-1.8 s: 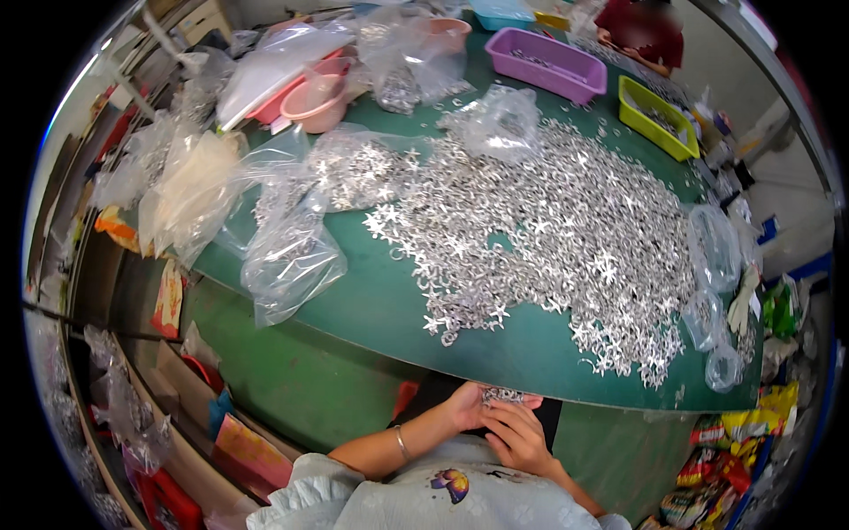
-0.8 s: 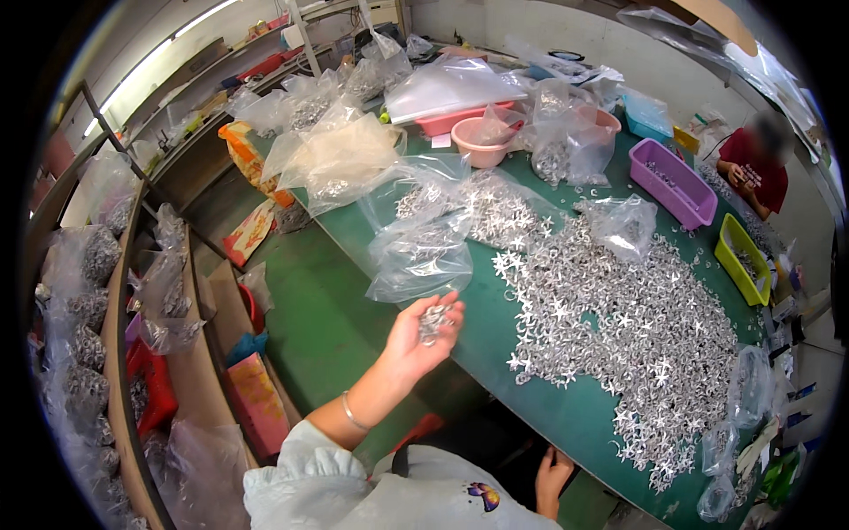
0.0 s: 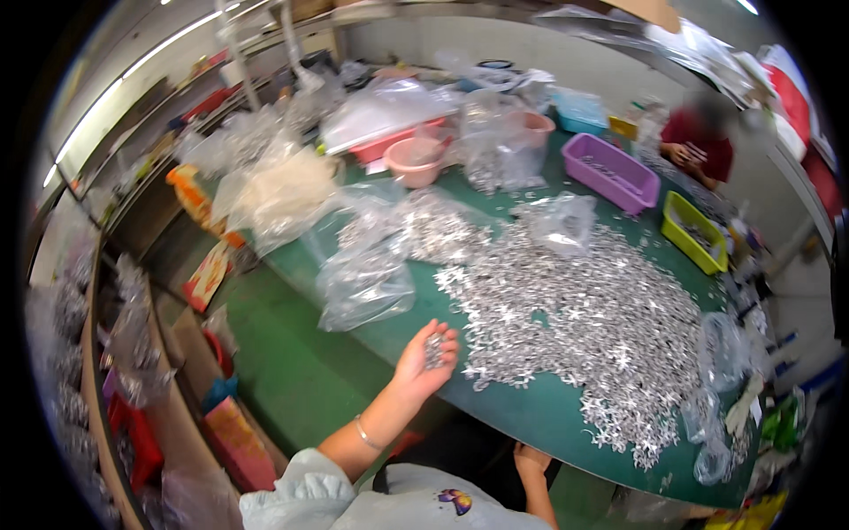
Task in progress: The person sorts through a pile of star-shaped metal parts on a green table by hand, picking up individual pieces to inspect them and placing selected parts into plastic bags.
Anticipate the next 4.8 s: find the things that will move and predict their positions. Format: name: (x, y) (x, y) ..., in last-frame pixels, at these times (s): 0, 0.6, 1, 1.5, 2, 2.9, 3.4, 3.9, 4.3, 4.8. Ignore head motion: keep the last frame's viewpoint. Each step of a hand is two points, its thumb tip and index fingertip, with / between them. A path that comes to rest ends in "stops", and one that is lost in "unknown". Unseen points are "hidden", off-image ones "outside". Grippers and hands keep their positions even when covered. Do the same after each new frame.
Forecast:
handful of silver curved metal parts: (435, 350) (481, 401) (459, 368) (474, 372) (487, 371) (476, 378) (430, 333) (342, 251) (335, 238) (339, 250)
left hand: (434, 320)/(439, 327) (491, 371)/(490, 385) (457, 337)/(468, 337) (473, 341)/(479, 344) (478, 343)/(498, 335) (480, 350)/(484, 357) (437, 303)/(435, 311) (341, 229)/(345, 224) (331, 222)/(337, 218) (337, 233)/(344, 233)

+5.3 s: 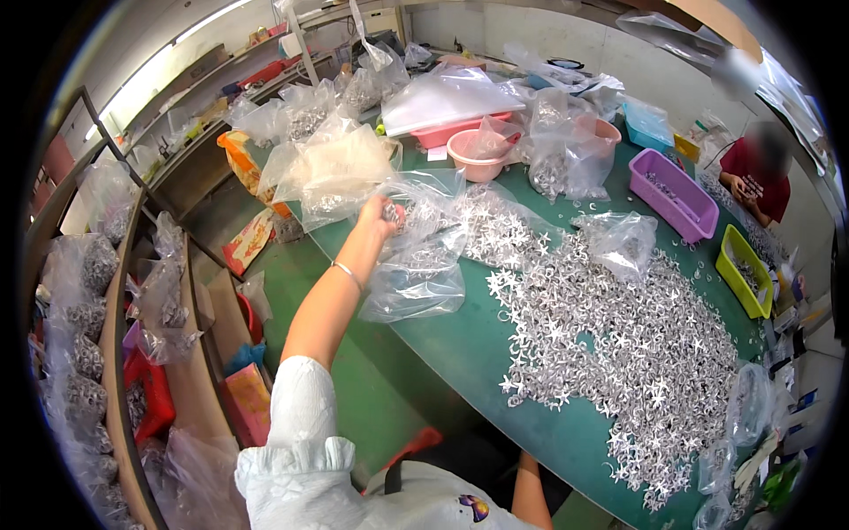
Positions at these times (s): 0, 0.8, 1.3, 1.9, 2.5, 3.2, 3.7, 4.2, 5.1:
left hand: (390, 195)/(398, 197) (413, 438)/(417, 433) (367, 474)/(361, 479) (408, 437)/(411, 436) (611, 399)/(626, 370) (577, 372)/(586, 357) (573, 362)/(578, 338) (607, 397)/(633, 365) (579, 422)/(604, 402)

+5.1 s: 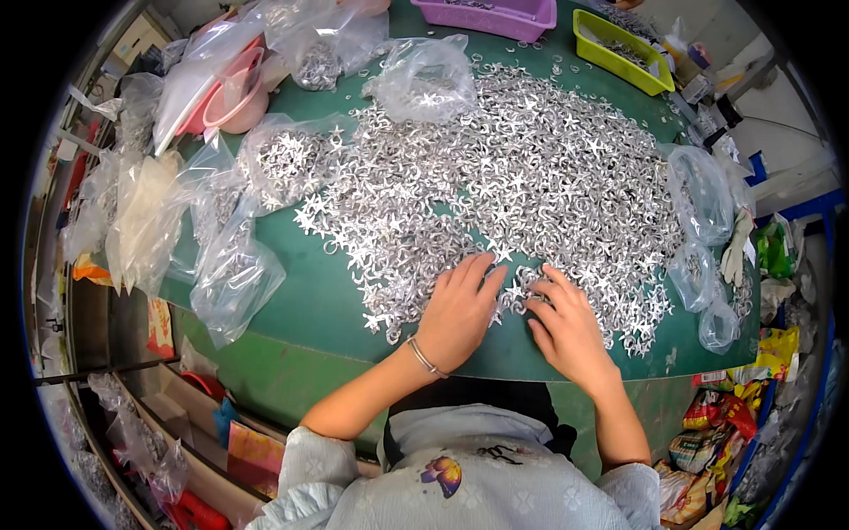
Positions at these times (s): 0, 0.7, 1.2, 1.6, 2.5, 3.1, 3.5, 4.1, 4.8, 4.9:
small silver metal piece: hidden hidden hidden hidden hidden (471, 315) (482, 325) stops
left hand: (493, 305)/(505, 271) (461, 300)/(478, 287) (475, 306)/(486, 298) (436, 278)/(447, 257) (473, 301)/(483, 290) (464, 316)/(479, 310) (473, 328)/(485, 320) (479, 331)/(491, 323) stops
right hand: (536, 320)/(530, 298) (554, 322)/(560, 306) (544, 320)/(547, 306) (576, 304)/(579, 296) (549, 275)/(554, 260) (484, 258)/(488, 248) (497, 247)/(501, 244) (483, 229)/(475, 228) (475, 225)/(473, 220) (484, 227)/(486, 222)

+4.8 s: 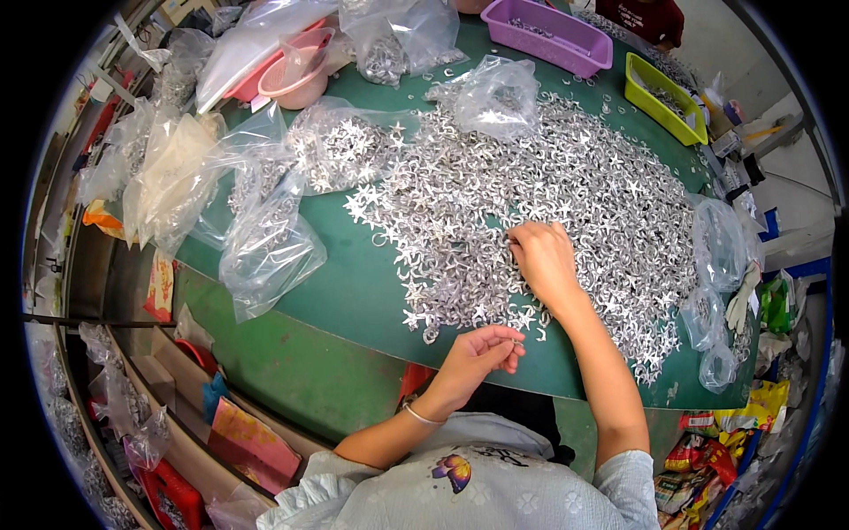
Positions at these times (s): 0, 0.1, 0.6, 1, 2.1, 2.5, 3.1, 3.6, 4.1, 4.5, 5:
small silver metal piece: hidden (519, 242) (563, 271) (565, 280) (667, 352) (689, 370) hidden hidden hidden hidden hidden
left hand: (510, 346)/(522, 339) (509, 346)/(521, 339) (518, 347)/(529, 339) (517, 349)/(527, 340) (542, 341)/(560, 329) (529, 332)/(545, 320) (507, 337)/(518, 313) (512, 356)/(528, 340) (522, 360)/(546, 346) (517, 349)/(539, 332) (534, 361)/(550, 343)
right hand: (516, 243)/(515, 239) (525, 247)/(527, 243) (565, 266)/(562, 279) (573, 271)/(564, 274) (554, 318)/(537, 306) (701, 371)/(699, 364) (669, 363)/(678, 346) (578, 352)/(584, 340) (628, 350)/(630, 344) (573, 358)/(566, 339) (556, 368)/(560, 355)

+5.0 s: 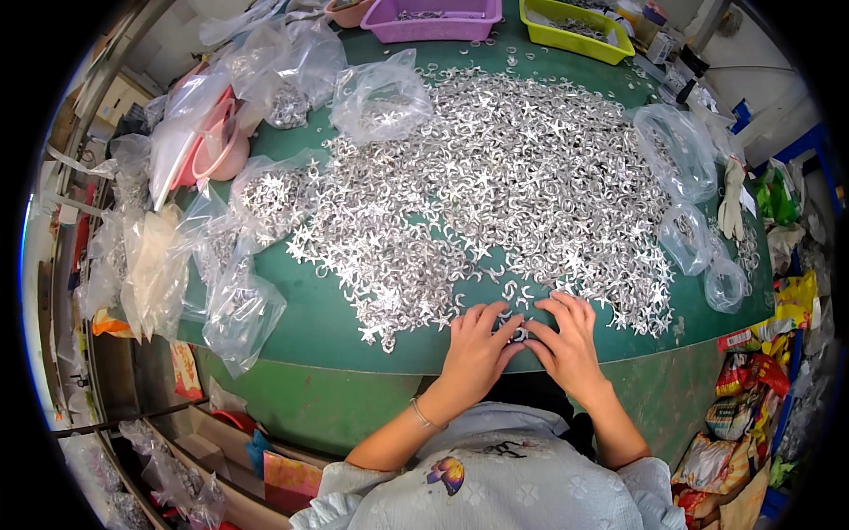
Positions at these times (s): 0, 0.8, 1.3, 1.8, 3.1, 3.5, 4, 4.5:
left hand: (507, 341)/(516, 318) (491, 343)/(490, 336) (500, 345)/(508, 323) (478, 338)/(480, 320) (474, 331)/(468, 303) (473, 339)/(477, 310) (475, 340)/(486, 308) (506, 383)/(520, 365)
right hand: (535, 341)/(533, 326) (525, 334)/(522, 322) (542, 320)/(528, 300) (542, 317)/(517, 295) (525, 309)/(496, 284) (524, 311)/(496, 294) (539, 310)/(510, 301) (534, 312)/(510, 295)

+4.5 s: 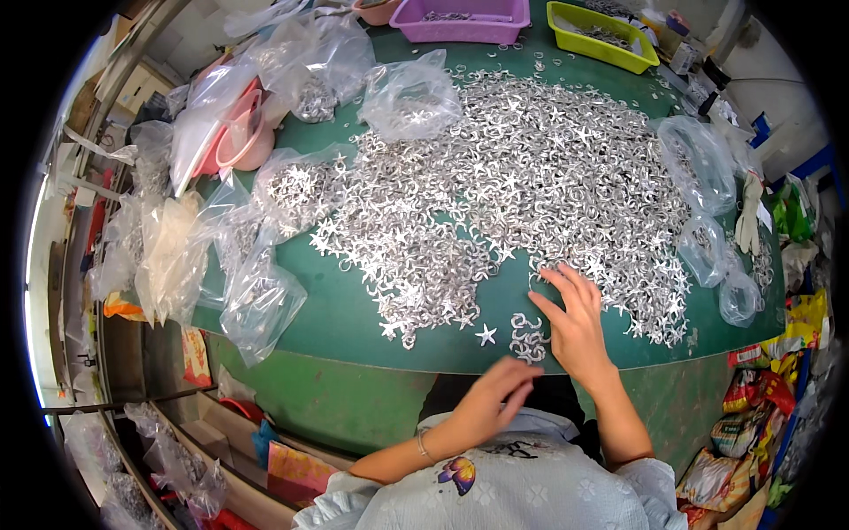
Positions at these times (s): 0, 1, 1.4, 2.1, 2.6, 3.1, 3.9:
left hand: (522, 384)/(537, 367) (461, 349)/(459, 320) (479, 356)/(483, 325) (487, 342)/(481, 313) (490, 341)/(486, 311) (485, 333)/(490, 304) (494, 350)/(509, 326)
right hand: (553, 315)/(532, 297) (512, 303)/(490, 294) (525, 300)/(505, 288) (502, 307)/(492, 293) (538, 274)/(539, 267) (541, 301)/(519, 285) (556, 323)/(531, 308)

